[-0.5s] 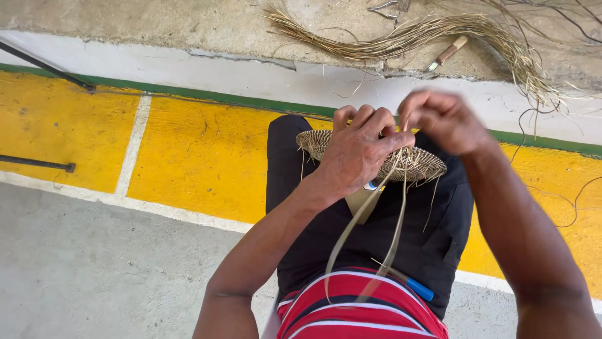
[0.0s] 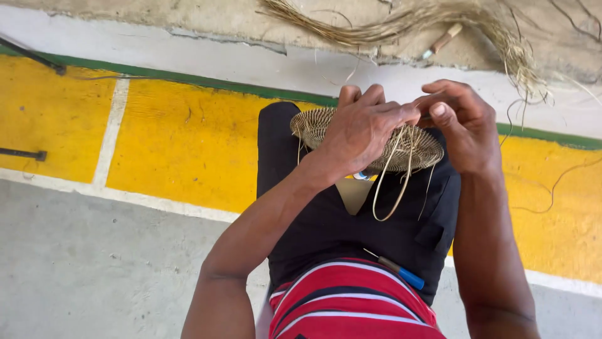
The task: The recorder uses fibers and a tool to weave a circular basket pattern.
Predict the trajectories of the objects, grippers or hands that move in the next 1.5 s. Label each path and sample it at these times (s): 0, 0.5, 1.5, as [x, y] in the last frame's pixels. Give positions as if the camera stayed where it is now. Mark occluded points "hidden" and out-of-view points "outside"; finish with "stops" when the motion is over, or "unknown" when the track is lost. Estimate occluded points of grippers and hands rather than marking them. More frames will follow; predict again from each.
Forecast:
long pale weaving strand: [397, 202] [404, 158] [418, 76]

